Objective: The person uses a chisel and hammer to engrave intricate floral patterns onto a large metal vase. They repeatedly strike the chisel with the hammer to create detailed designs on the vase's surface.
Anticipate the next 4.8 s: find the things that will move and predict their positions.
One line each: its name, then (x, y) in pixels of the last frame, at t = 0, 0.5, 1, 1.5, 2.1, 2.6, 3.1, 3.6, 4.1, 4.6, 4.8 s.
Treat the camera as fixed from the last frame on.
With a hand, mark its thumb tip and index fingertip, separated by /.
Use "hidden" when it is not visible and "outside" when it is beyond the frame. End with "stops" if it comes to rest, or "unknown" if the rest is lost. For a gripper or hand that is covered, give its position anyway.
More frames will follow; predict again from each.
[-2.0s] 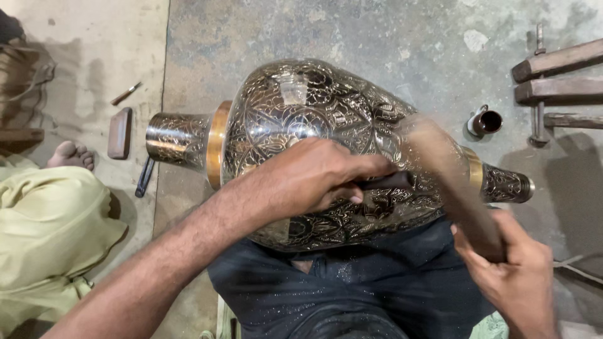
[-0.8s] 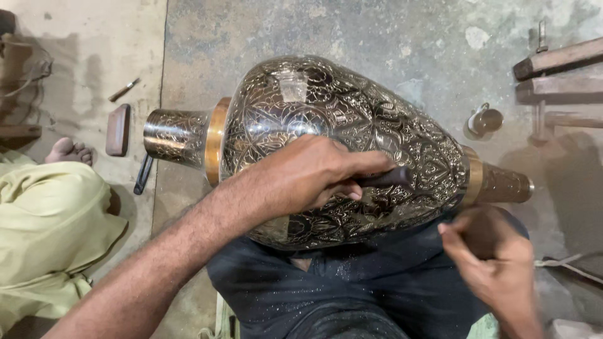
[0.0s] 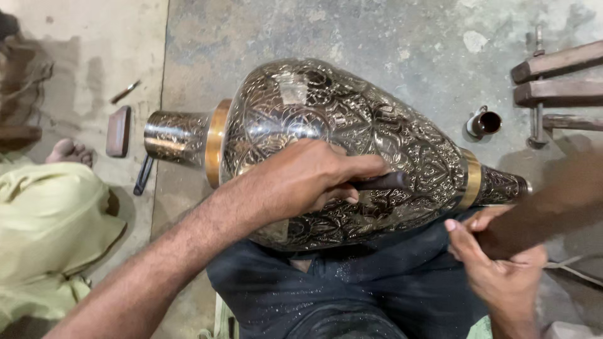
dark metal chisel: (380, 183) (383, 176) (375, 183) (370, 178) (365, 171) (365, 170) (354, 166) (335, 160) (292, 183) hidden hidden
wooden mallet stick: (546, 209) (511, 178) (443, 186) (495, 178) (430, 176) (443, 174) (419, 164) (420, 150) (406, 134) (334, 157) (332, 151)
left hand: (357, 195)/(383, 173) (367, 186)/(392, 172) (351, 177)/(379, 169) (353, 193)/(378, 167) (347, 173)/(366, 164) (332, 166)/(362, 164) (341, 172)/(360, 156) (327, 173)/(349, 158) (314, 179)/(287, 161) (308, 185)/(303, 181) (310, 189)/(305, 181)
right hand: (462, 220)/(483, 217) (444, 232)/(457, 232) (433, 232)/(451, 226) (454, 229)/(466, 229) (455, 222)/(470, 211) (449, 219)/(461, 210) (457, 213)/(465, 191) (446, 193)/(460, 178) (480, 162)/(478, 142) (467, 175)/(451, 139) (455, 175)/(442, 139)

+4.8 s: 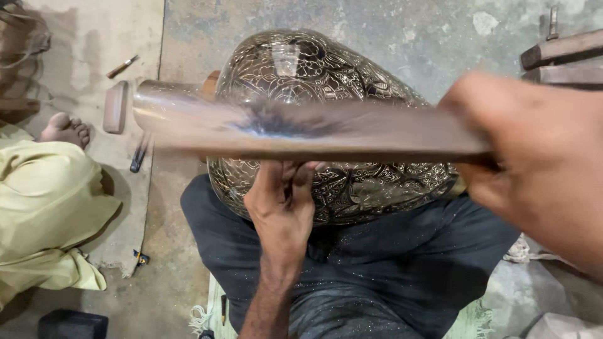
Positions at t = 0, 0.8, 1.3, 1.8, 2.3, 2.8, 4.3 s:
large engraved metal vase: (317, 129) (317, 129) (348, 137) (369, 128) stops
dark metal chisel: hidden hidden (401, 134) (424, 145) (420, 146) (419, 145) (419, 150)
wooden mallet stick: (325, 130) (260, 176) (463, 159) (463, 176) (500, 136) (590, 113) (471, 149)
left hand: (303, 171)/(298, 162) (306, 188)/(314, 180) (391, 147)/(411, 121) (413, 163)/(429, 134) (410, 158)/(424, 134) (401, 170)/(413, 142) (406, 167)/(416, 135)
right hand: (458, 159)/(445, 119) (427, 151)/(422, 123) (501, 217)/(504, 185) (496, 225)/(511, 204) (515, 188)/(529, 180) (509, 177)/(525, 176) (492, 201)/(502, 184)

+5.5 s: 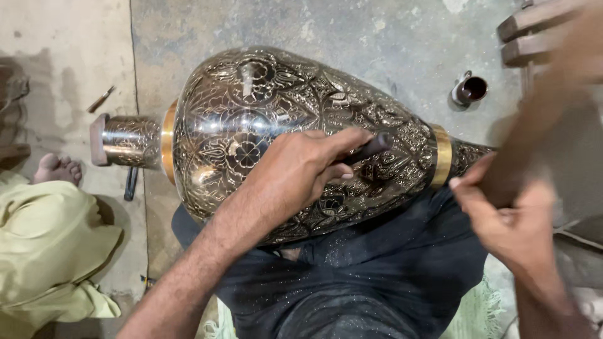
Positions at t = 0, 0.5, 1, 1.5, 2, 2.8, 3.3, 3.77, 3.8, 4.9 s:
dark metal chisel: (367, 150) (362, 159) (361, 153) (361, 156) (348, 126) (388, 151) (387, 148) (390, 153) (390, 153) (395, 162)
wooden mallet stick: (542, 113) (423, 154) (449, 128) (542, 107) (423, 154) (442, 127) (443, 136) (455, 135) (515, 124) (501, 130)
left hand: (349, 173)/(361, 144) (353, 176)/(362, 151) (349, 171)/(357, 143) (346, 178)/(354, 147) (341, 155)/(342, 125) (371, 162)/(387, 140) (370, 164)/(382, 145) (374, 162)/(384, 148) (375, 163)/(386, 147) (378, 174)/(389, 154)
right hand: (459, 180)/(472, 179) (452, 198)/(465, 179) (465, 181)/(481, 173) (448, 180)/(458, 178) (431, 213)/(451, 192) (472, 182)/(482, 164) (481, 179)/(487, 141) (479, 170)/(487, 166) (479, 165)/(490, 165) (481, 165)/(490, 156)

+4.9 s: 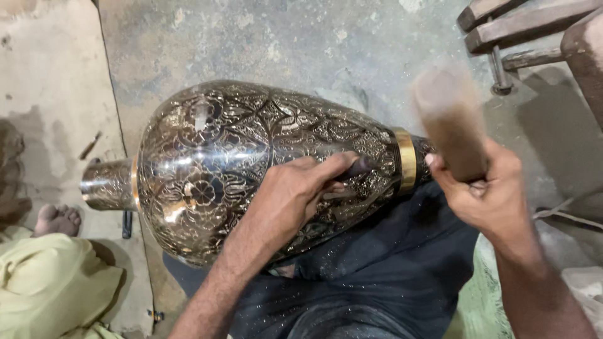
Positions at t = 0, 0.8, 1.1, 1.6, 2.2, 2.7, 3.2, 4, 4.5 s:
large engraved metal vase: (262, 172) (262, 172) (259, 166) (249, 187) (255, 202) (256, 189) (254, 183) stops
dark metal chisel: (353, 169) (350, 160) (361, 161) (297, 156) (298, 214) (335, 209) (338, 205) (336, 212) (334, 206)
wooden mallet stick: (452, 124) (402, 140) (404, 150) (427, 168) (373, 221) (382, 220) (378, 202) (390, 213) (378, 196)
left hand: (338, 184)/(347, 162) (345, 177)/(347, 165) (344, 180)/(352, 158) (304, 168)/(317, 155) (298, 232)/(308, 205) (323, 212)/(343, 207) (325, 211)/(333, 200) (321, 216)/(334, 206) (321, 215)/(328, 202)
right hand: (439, 161)/(446, 151) (444, 176)/(446, 160) (450, 189)/(448, 166) (442, 223)/(445, 205) (368, 285)/(370, 258) (380, 270)/(394, 248) (390, 256)/(398, 232) (385, 257)/(396, 249) (386, 251)/(398, 244)

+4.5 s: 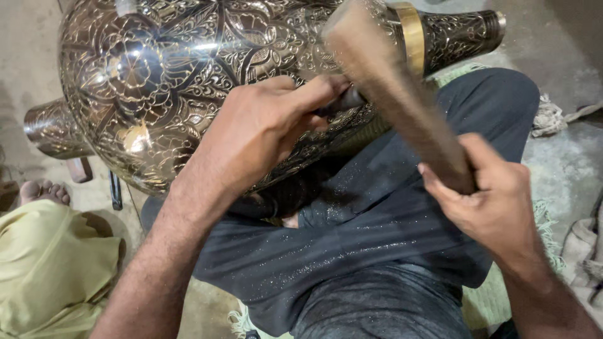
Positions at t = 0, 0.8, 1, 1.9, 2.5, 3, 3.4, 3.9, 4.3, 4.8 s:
dark metal chisel: (343, 101) (329, 105) (343, 96) (348, 103) (340, 100) (343, 103) (335, 95) (320, 107) (323, 96) (331, 102)
wooden mallet stick: (402, 99) (393, 106) (522, 129) (522, 146) (433, 84) (451, 94) (461, 105) (383, 104) (417, 90) (490, 109)
left hand: (326, 117)/(334, 95) (318, 112)/(335, 88) (315, 107)/(331, 87) (325, 117)/(340, 91) (321, 109)/(336, 85) (310, 111)/(339, 91) (314, 114)/(331, 87) (315, 118)/(320, 96) (309, 117)/(323, 83) (313, 121)/(323, 85)
right hand: (419, 173)/(434, 160) (416, 177)/(432, 176) (423, 157)/(449, 159) (427, 162)/(458, 158) (428, 166)/(441, 155) (423, 166)/(443, 162) (427, 176)/(455, 173) (411, 174)/(431, 156) (431, 169)/(451, 157) (419, 172)/(445, 169)

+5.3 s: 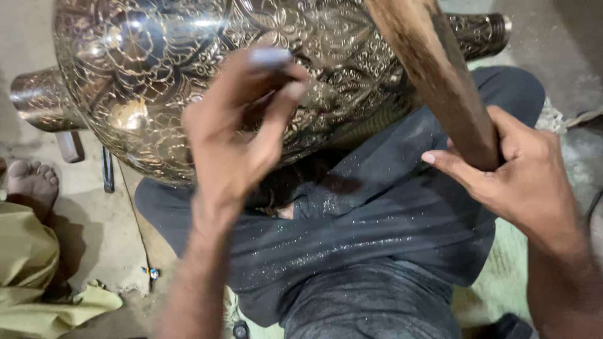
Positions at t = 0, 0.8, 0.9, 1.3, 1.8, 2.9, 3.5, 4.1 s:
dark metal chisel: (269, 75) (259, 140) (258, 146) (255, 126) (273, 125) (324, 81) (311, 78) (313, 84)
wooden mallet stick: (438, 75) (313, 133) (248, 249) (235, 206) (304, 149) (411, 93) (449, 69) (517, 39)
left hand: (295, 82)/(287, 56) (275, 133)/(234, 138) (274, 133)/(241, 135) (276, 124)/(249, 110) (292, 138)/(260, 129) (306, 109)/(319, 69) (301, 103)/(308, 58) (304, 108)/(307, 68)
right hand: (434, 158)/(465, 142) (444, 122)/(434, 95) (430, 156)/(413, 121) (432, 141)/(420, 114) (445, 139)/(434, 106) (445, 160)/(454, 133) (447, 137)/(451, 119) (431, 131)/(439, 119)

